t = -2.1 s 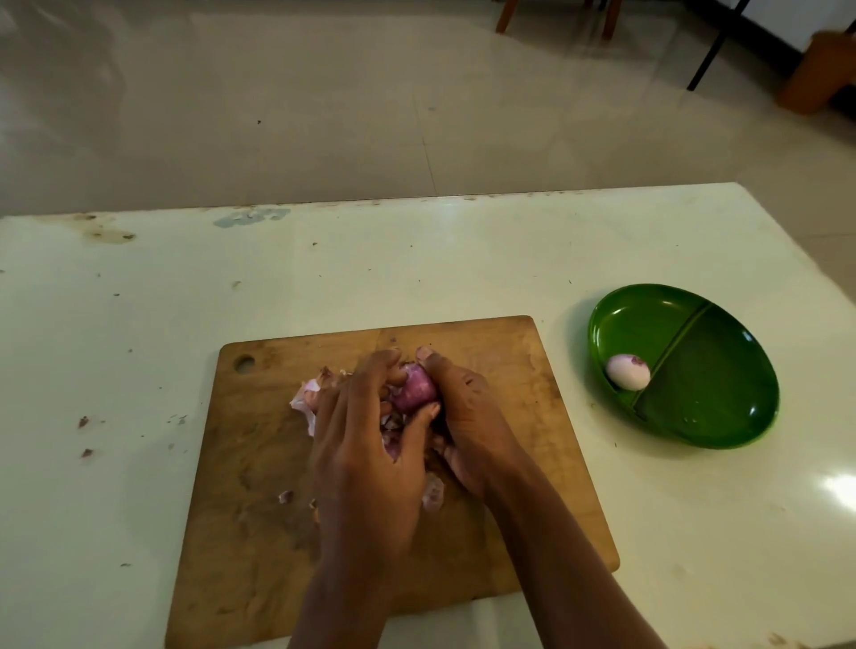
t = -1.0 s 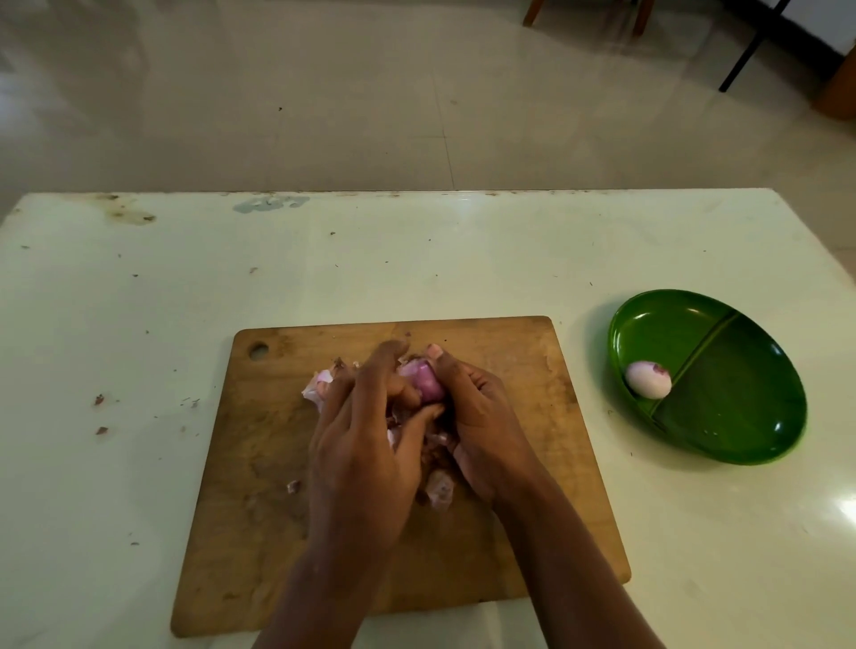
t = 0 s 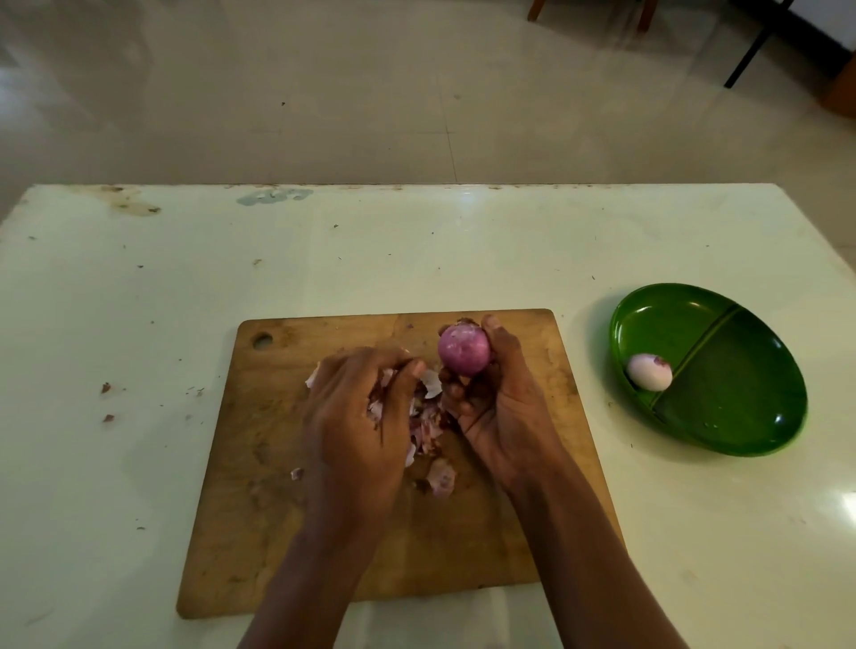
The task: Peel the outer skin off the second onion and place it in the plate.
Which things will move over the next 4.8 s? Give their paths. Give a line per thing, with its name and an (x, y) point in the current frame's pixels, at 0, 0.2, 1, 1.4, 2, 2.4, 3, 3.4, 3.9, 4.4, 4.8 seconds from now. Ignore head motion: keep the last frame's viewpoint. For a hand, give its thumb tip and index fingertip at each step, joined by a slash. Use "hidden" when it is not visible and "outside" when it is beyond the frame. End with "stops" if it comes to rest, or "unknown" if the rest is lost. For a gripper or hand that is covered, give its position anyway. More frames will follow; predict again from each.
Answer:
purple onion: (464, 348) (458, 351) (453, 358) (466, 343) (445, 355) (440, 357) (440, 354) (438, 350) (422, 356) stops
left hand: (411, 363)/(405, 353) (408, 356)/(411, 352) (433, 361)/(427, 330) (411, 356)/(406, 333) (430, 356)/(409, 321) (423, 352)/(403, 323) (433, 355)/(410, 331) (433, 362)/(410, 328) (432, 366)/(417, 322) (426, 382)/(405, 344) (397, 369)/(392, 328)
right hand: (482, 320)/(454, 331) (477, 326)/(455, 331) (464, 328)/(434, 342) (489, 330)/(459, 323) (457, 341)/(429, 326) (450, 348)/(424, 329) (453, 344)/(428, 328) (441, 345)/(428, 323) (428, 360)/(418, 326) (420, 370)/(412, 328) (428, 356)/(420, 326)

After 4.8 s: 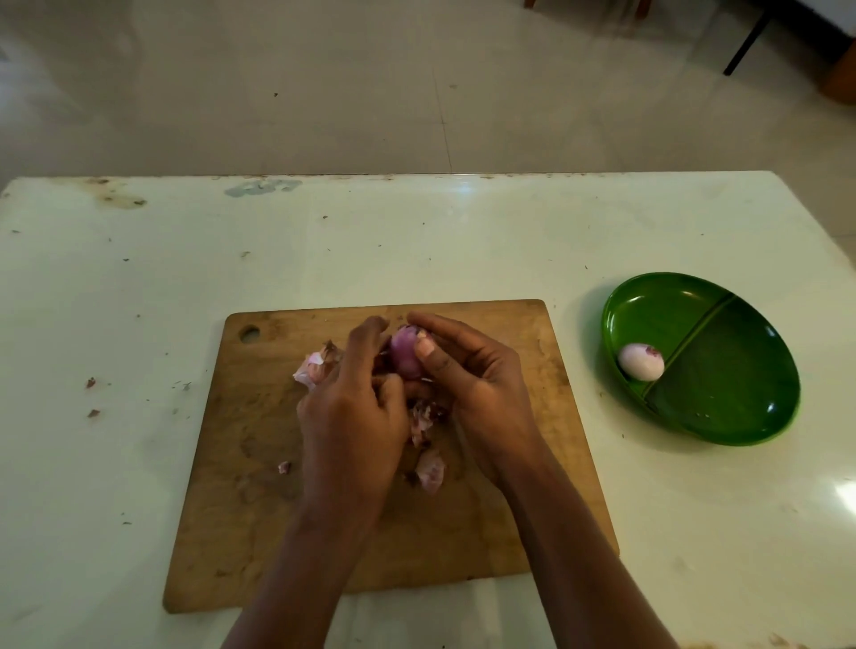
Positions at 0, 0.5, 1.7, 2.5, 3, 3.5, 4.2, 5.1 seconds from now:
purple onion: (409, 351) (423, 343) (450, 358) (437, 360) (429, 354) (424, 362) (436, 359) (448, 360)
left hand: (384, 361)/(379, 320) (411, 349)/(393, 315) (466, 373)/(437, 321) (453, 386)/(405, 289) (435, 374)/(407, 302) (426, 383)/(410, 323) (411, 356)/(392, 316) (445, 388)/(429, 328)
right hand: (416, 349)/(408, 318) (434, 337)/(424, 314) (462, 315)/(434, 330) (441, 332)/(434, 337) (447, 326)/(419, 327) (430, 344)/(411, 332) (421, 345)/(418, 331) (462, 320)/(426, 339)

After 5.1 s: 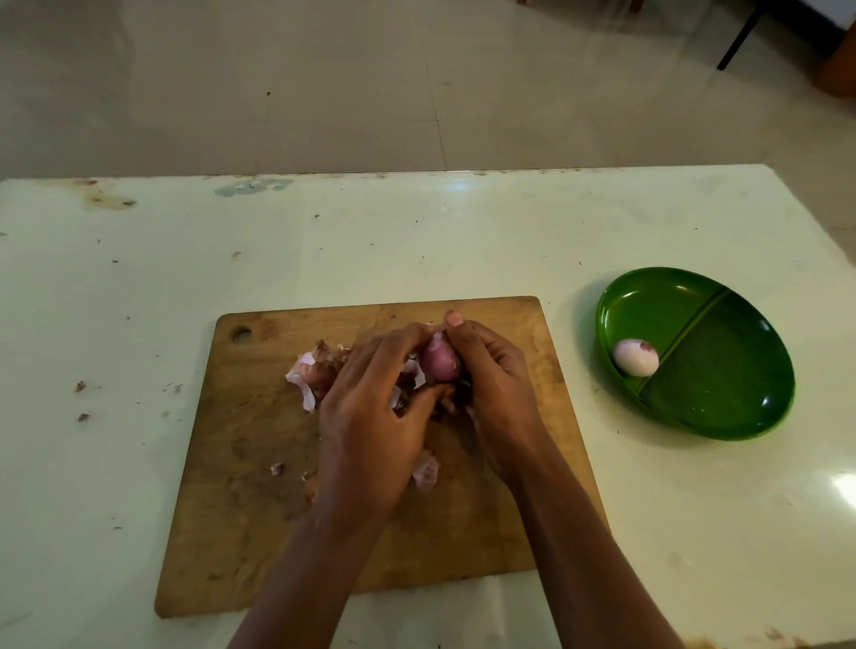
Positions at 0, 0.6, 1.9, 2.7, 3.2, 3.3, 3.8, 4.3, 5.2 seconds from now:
purple onion: (440, 357) (435, 363) (441, 355) (446, 347) (468, 341) (504, 332) (461, 353) (447, 356) (433, 360)
left hand: (438, 386)/(420, 326) (439, 390)/(420, 325) (451, 379)/(419, 323) (451, 369)/(403, 303) (430, 360)/(431, 336) (427, 359)/(429, 335) (450, 360)/(436, 337) (439, 362)/(429, 341) (405, 352)/(370, 327)
right hand: (453, 316)/(417, 336) (440, 322)/(410, 351) (459, 318)/(416, 344) (463, 315)/(425, 338) (486, 313)/(446, 325) (508, 314)/(473, 312) (476, 320)/(436, 335) (455, 322)/(416, 337) (437, 327)/(406, 334)

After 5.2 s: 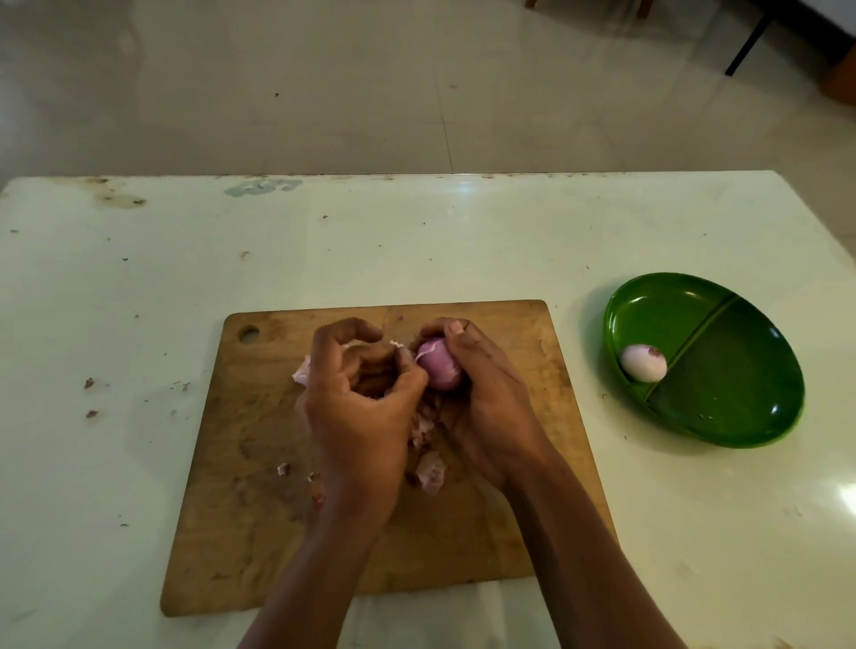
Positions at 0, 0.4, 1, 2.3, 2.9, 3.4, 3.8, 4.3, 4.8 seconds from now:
purple onion: (440, 363) (465, 354) (453, 342) (456, 388) (463, 366) (460, 362) (459, 347) (441, 334) (445, 347)
left hand: (413, 354)/(379, 329) (389, 339)/(397, 327) (474, 379)/(432, 324) (485, 395)/(447, 349) (481, 387)/(447, 340) (465, 389)/(451, 361) (454, 371)/(444, 355) (435, 342)/(407, 311) (443, 374)/(419, 335)
right hand: (445, 329)/(414, 336) (479, 312)/(437, 324) (481, 314)/(428, 324) (448, 327)/(423, 363) (459, 320)/(432, 347) (452, 320)/(440, 364) (472, 313)/(439, 348) (459, 332)/(437, 304) (465, 324)/(428, 328)

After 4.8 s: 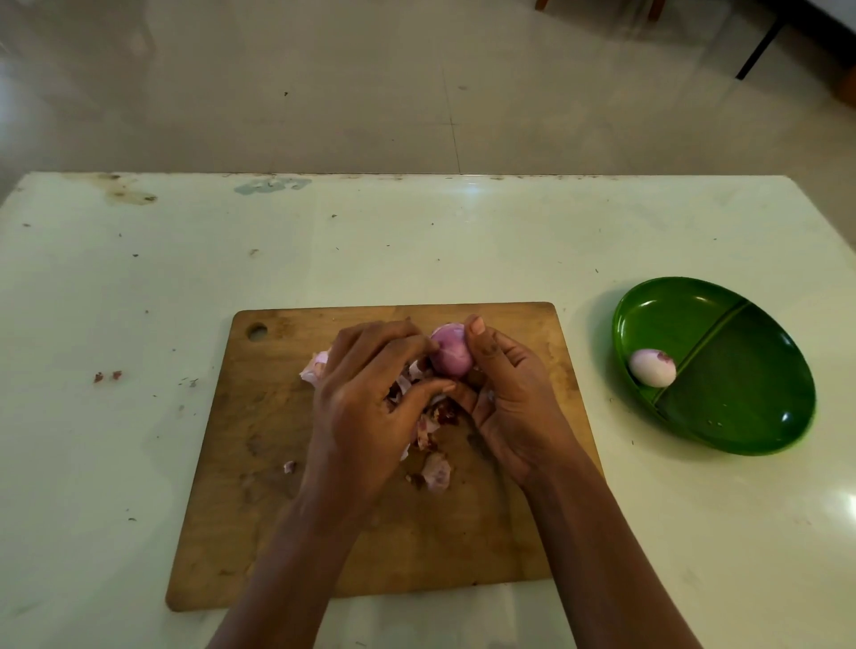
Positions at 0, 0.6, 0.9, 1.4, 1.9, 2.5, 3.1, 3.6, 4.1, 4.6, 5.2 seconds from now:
purple onion: (451, 349) (447, 358) (447, 355) (469, 333) (481, 322) (439, 353) (440, 351) (453, 339) (489, 331) (451, 339) (429, 357)
left hand: (447, 376)/(424, 337) (448, 386)/(425, 333) (437, 386)/(426, 339) (444, 374)/(439, 354) (458, 370)/(445, 359) (442, 372)/(426, 315) (442, 377)/(425, 325) (463, 370)/(449, 337) (463, 370)/(447, 359) (458, 366)/(416, 310) (459, 372)/(417, 305)
right hand: (471, 327)/(434, 330) (462, 334)/(429, 344) (461, 333)/(433, 342) (496, 310)/(449, 316) (503, 307)/(475, 296) (450, 347)/(437, 326) (453, 347)/(439, 325) (480, 320)/(441, 320) (508, 325)/(462, 319) (473, 329)/(436, 324) (447, 339)/(414, 320)

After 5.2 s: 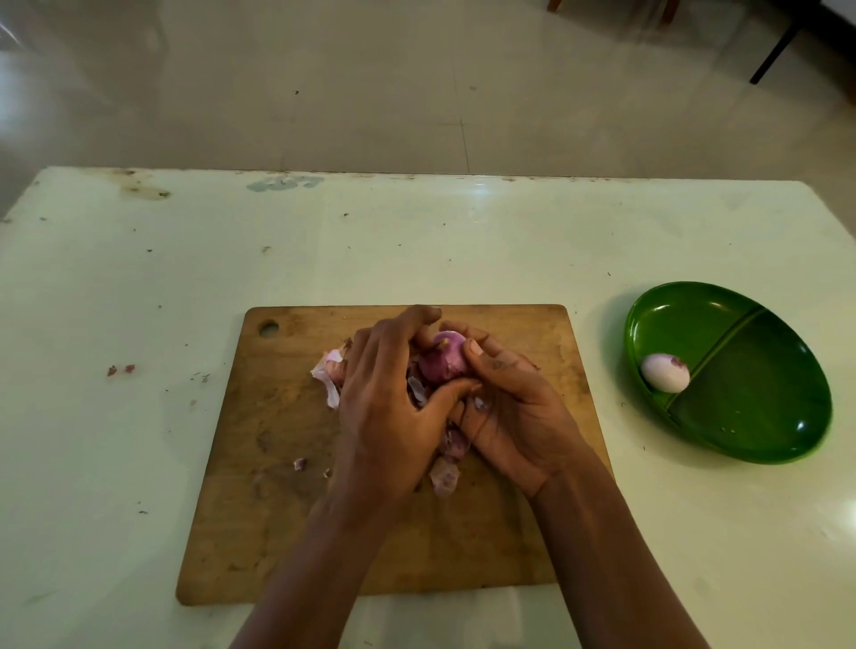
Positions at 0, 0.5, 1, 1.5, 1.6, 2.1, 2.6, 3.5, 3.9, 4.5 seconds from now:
purple onion: (444, 357) (440, 360) (449, 358) (491, 333) (508, 327) (476, 345) (456, 356) (509, 332) (505, 334) (469, 347)
left hand: (475, 373)/(433, 305) (467, 380)/(434, 322) (441, 344)/(417, 315) (476, 359)/(479, 367) (479, 355)/(480, 366) (487, 379)/(452, 322) (459, 382)/(443, 322) (470, 367)/(451, 343) (474, 368)/(459, 358) (478, 371)/(451, 329)
right hand: (464, 340)/(428, 319) (458, 351)/(427, 332) (461, 341)/(429, 341) (514, 318)/(474, 322) (533, 314)/(484, 313) (494, 328)/(469, 324) (465, 350)/(452, 327) (525, 316)/(491, 319) (524, 319)/(481, 321) (497, 321)/(447, 329)

